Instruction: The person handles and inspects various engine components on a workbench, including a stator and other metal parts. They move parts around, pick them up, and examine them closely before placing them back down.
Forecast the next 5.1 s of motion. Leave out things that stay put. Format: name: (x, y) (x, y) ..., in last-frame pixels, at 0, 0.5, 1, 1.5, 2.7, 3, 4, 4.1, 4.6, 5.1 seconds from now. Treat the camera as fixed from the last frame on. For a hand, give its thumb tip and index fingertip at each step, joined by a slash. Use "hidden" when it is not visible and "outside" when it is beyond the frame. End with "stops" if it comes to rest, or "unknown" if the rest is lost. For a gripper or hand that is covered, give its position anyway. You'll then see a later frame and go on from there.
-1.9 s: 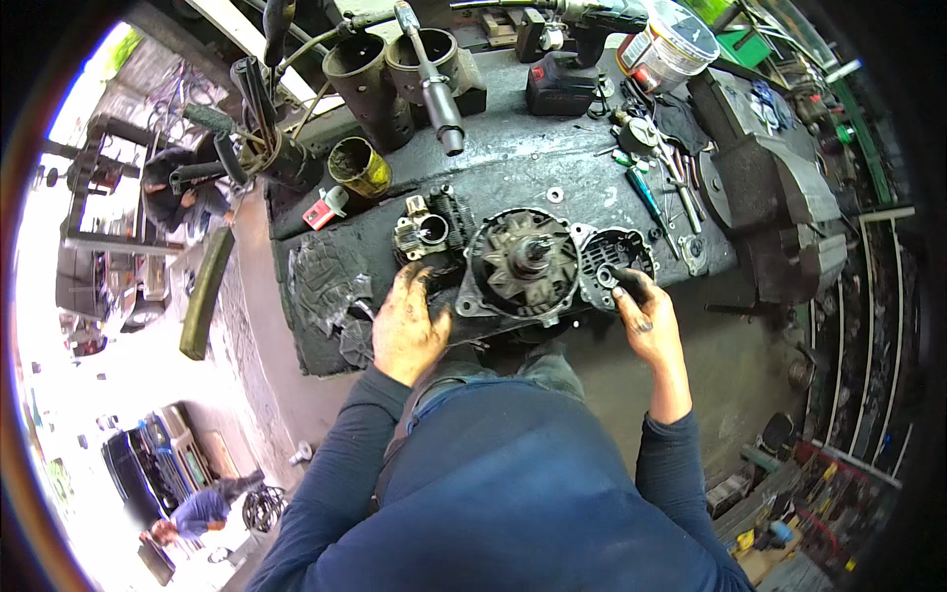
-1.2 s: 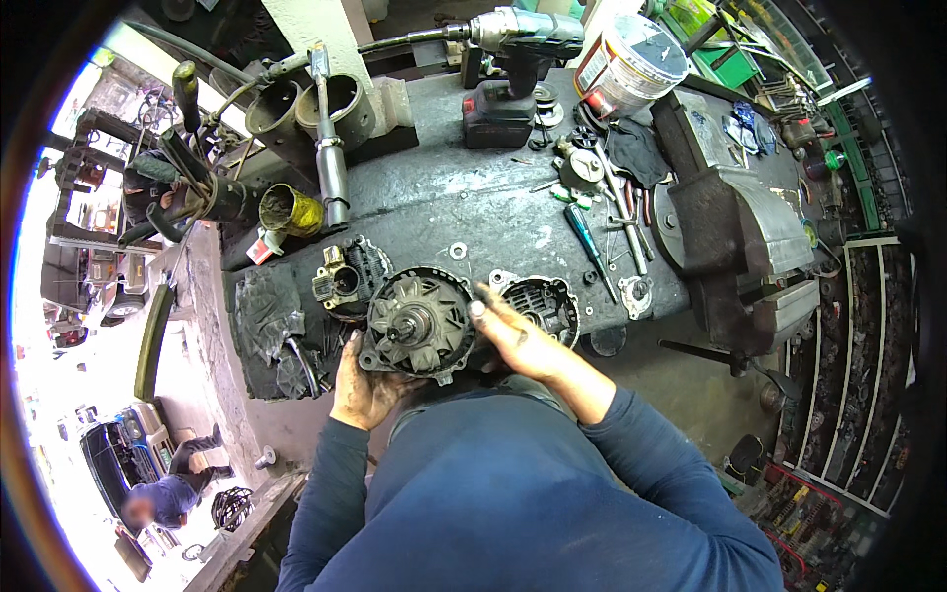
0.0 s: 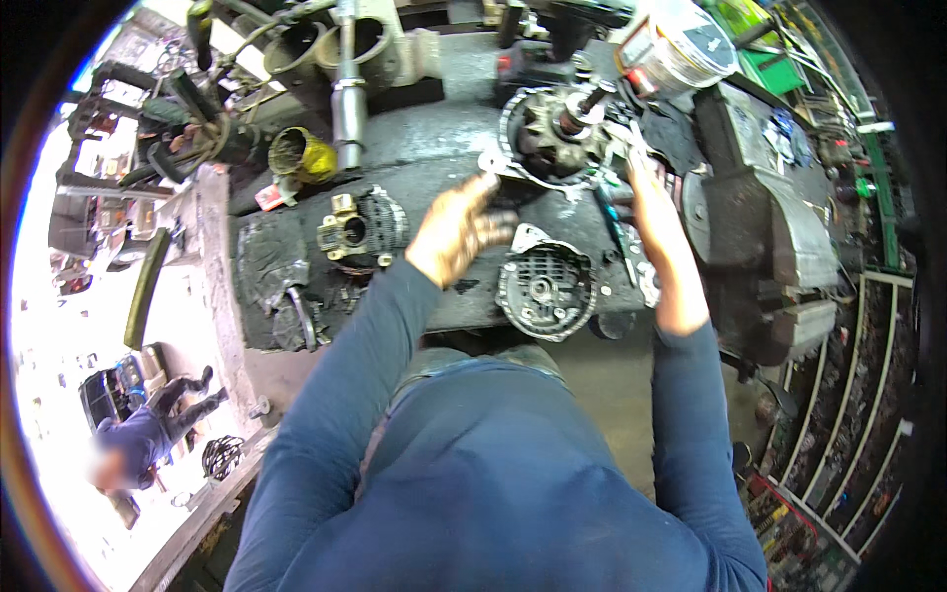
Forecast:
vented alternator rear cover: (546, 287) (554, 260) (565, 250) stops
copper-wound stator with rectifier: (363, 231) (363, 231) (363, 231) (368, 240) (394, 312) (398, 311) (389, 291) (389, 287) (405, 289) (408, 283)
left hand: (486, 175)/(497, 176) (364, 313)/(349, 285) (378, 284)/(369, 257) (385, 283)/(371, 252) (362, 315)/(380, 314) (381, 334)/(378, 319) (401, 351)/(368, 311) (400, 346)/(379, 312) (402, 344)/(403, 318) (399, 342)/(404, 309)
right hand: (627, 158)/(624, 149) (599, 278)/(595, 267) (597, 337)/(612, 320) (583, 350)/(599, 326) (432, 336)/(438, 284) (439, 336)/(446, 280) (443, 271)/(424, 261) (420, 295)/(416, 252) (440, 316)/(440, 267) (465, 267)/(451, 235)

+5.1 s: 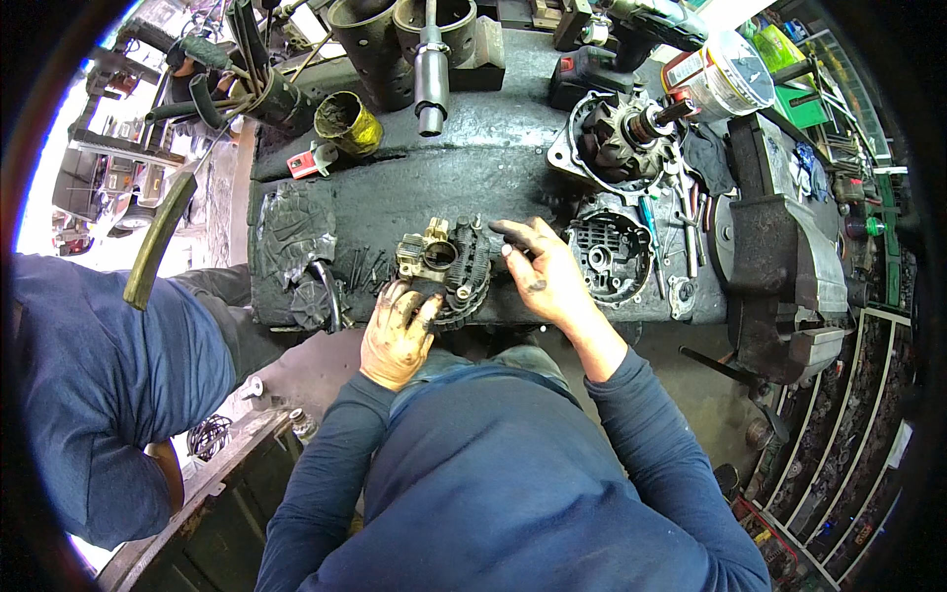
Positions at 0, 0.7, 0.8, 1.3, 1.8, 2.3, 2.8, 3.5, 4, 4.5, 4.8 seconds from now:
copper-wound stator with rectifier: (445, 269) (443, 272) (441, 275) (441, 283) (442, 294) (443, 292) (444, 291) (412, 289) (400, 289) (422, 284) (436, 280)
left hand: (427, 331)/(439, 296) (425, 331)/(436, 307) (425, 331)/(435, 310) (426, 328)/(433, 308) (427, 339)/(431, 312) (396, 332)/(378, 307) (399, 291)/(409, 289) (359, 284)/(389, 277) (347, 287)/(383, 279) (377, 281)/(388, 270) (403, 278)/(398, 279)
right hand: (510, 259)/(498, 225) (498, 270)/(490, 228) (494, 248)/(493, 225) (475, 248)/(472, 237) (480, 267)/(474, 256) (504, 286)/(496, 279) (485, 301)/(474, 294) (434, 298)/(468, 279) (422, 316)/(453, 276) (470, 308)/(473, 264) (483, 312)/(483, 271)

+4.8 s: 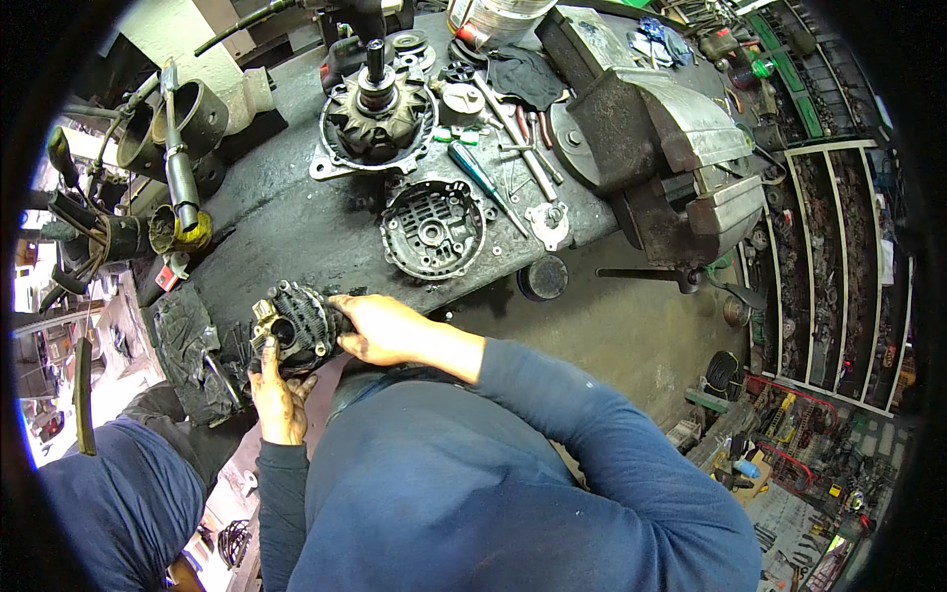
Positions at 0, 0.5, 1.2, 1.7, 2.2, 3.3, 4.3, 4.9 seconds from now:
vented alternator rear cover: (434, 229) (434, 229) (434, 229) (434, 229) (434, 229) (434, 229) (431, 228) (410, 267)
left hand: (267, 339)/(274, 339) (267, 361)/(255, 348) (302, 372)/(250, 350) (288, 376)/(250, 348) (281, 368)/(253, 346) (277, 301)/(256, 281) (272, 377)/(248, 361) (271, 382)/(249, 364)
right hand: (344, 338)/(333, 299) (503, 231)/(506, 200) (318, 278)/(308, 247) (371, 305)/(362, 277) (380, 294)/(377, 263) (495, 258)/(501, 231) (420, 284)/(420, 267) (468, 234)/(442, 233)

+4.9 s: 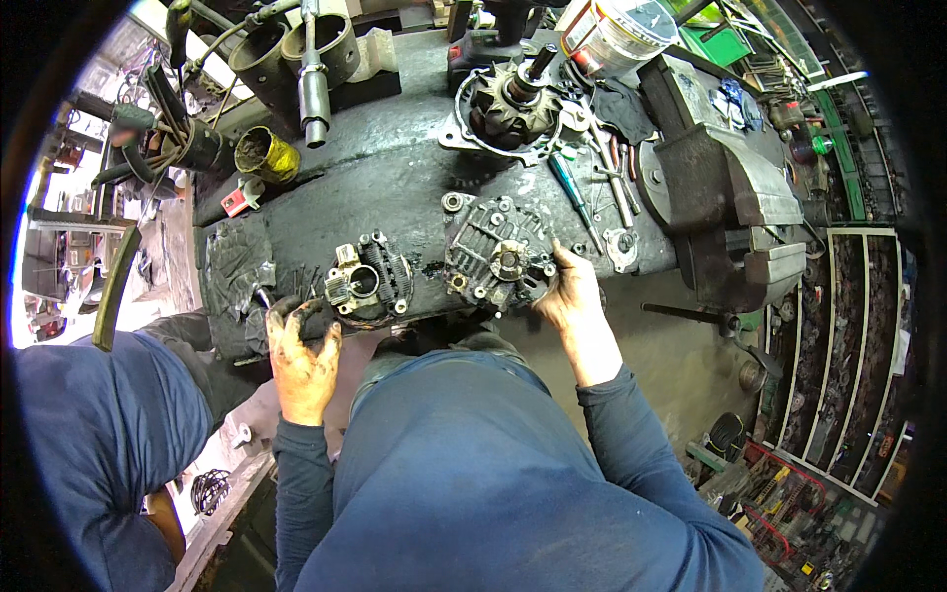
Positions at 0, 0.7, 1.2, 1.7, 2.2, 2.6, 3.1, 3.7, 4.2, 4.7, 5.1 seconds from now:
vented alternator rear cover: (500, 253) (481, 250) (483, 249) (480, 236) stops
copper-wound stator with rectifier: (368, 281) (368, 281) (368, 281) (368, 281) (361, 272) (348, 290) (331, 295) (331, 285) (334, 283) (337, 288) (339, 293)
left hand: (330, 329)/(312, 305) (342, 334)/(322, 308) (341, 337)/(325, 315) (370, 352)/(360, 321) (385, 331)/(353, 309) (371, 365)/(341, 326) (358, 393)/(317, 328) (353, 370)/(316, 287) (320, 318)/(320, 293) (314, 320)/(328, 307) (315, 329)/(327, 311)
right hand: (554, 237)/(529, 231) (545, 233)/(522, 232) (531, 249)/(530, 242) (559, 290)/(566, 272) (569, 296)/(572, 281) (553, 263)/(554, 246) (438, 288)/(439, 258) (379, 281)/(373, 247) (371, 263)/(397, 277) (392, 266)/(403, 275) (395, 273)/(403, 270)

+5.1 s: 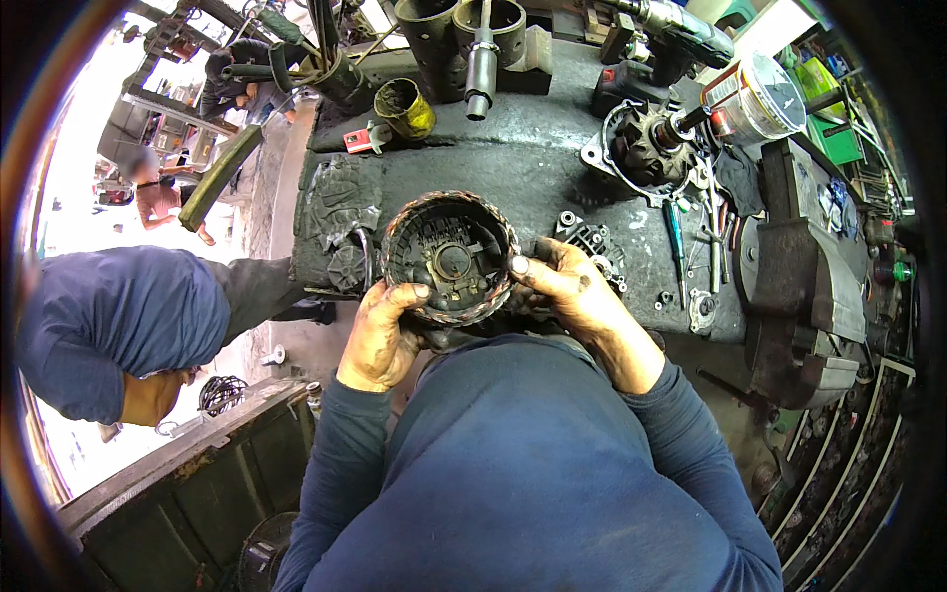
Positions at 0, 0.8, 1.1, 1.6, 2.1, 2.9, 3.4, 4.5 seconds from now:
copper-wound stator with rectifier: (450, 259) (462, 260) (454, 252) (465, 258) (468, 258) (480, 222) (486, 216) (454, 208)
left hand: (416, 284)/(432, 272) (445, 297)/(437, 262) (460, 313)/(422, 257) (438, 325)/(435, 293) (439, 299)/(442, 285) (454, 257)/(458, 240) (494, 268)/(452, 226) (493, 233)/(440, 227)
right hand: (511, 261)/(510, 260) (526, 268)/(507, 262) (531, 253)/(517, 231) (528, 267)/(514, 238) (525, 274)/(518, 239) (612, 277)/(606, 261) (617, 256)/(609, 242) (580, 248)/(571, 233)

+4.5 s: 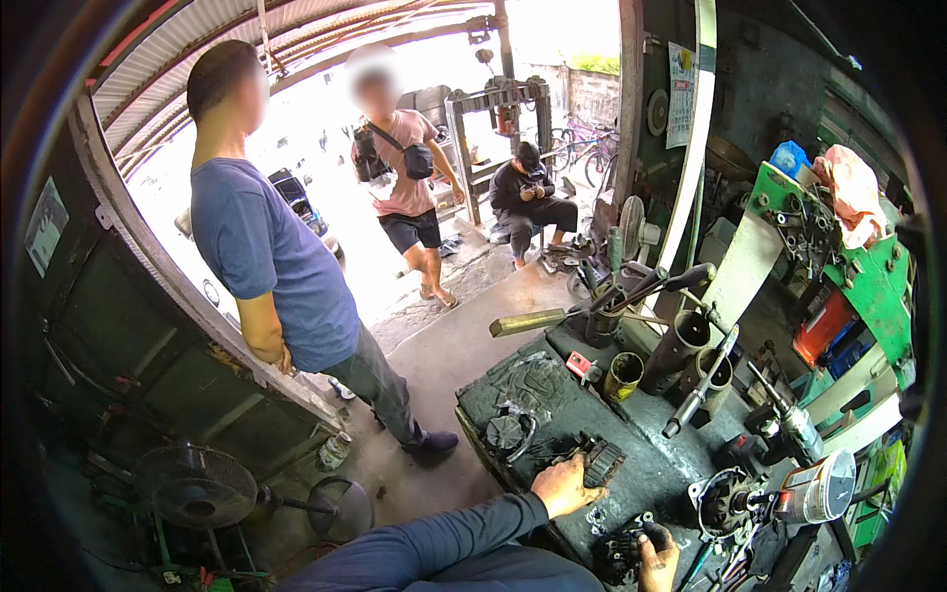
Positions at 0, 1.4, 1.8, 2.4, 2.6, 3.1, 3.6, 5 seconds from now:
left hand: (604, 492)/(576, 462) (586, 503)/(587, 464) (572, 493)/(586, 461) (569, 454)/(595, 418) (571, 448)/(600, 417) (568, 491)/(593, 460) (565, 494)/(584, 466) (579, 482)/(585, 450)
right hand: (642, 536)/(643, 525) (624, 534)/(627, 523) (614, 525)/(624, 517) outside outside outside (614, 557)/(628, 544) (775, 443)/(796, 399)

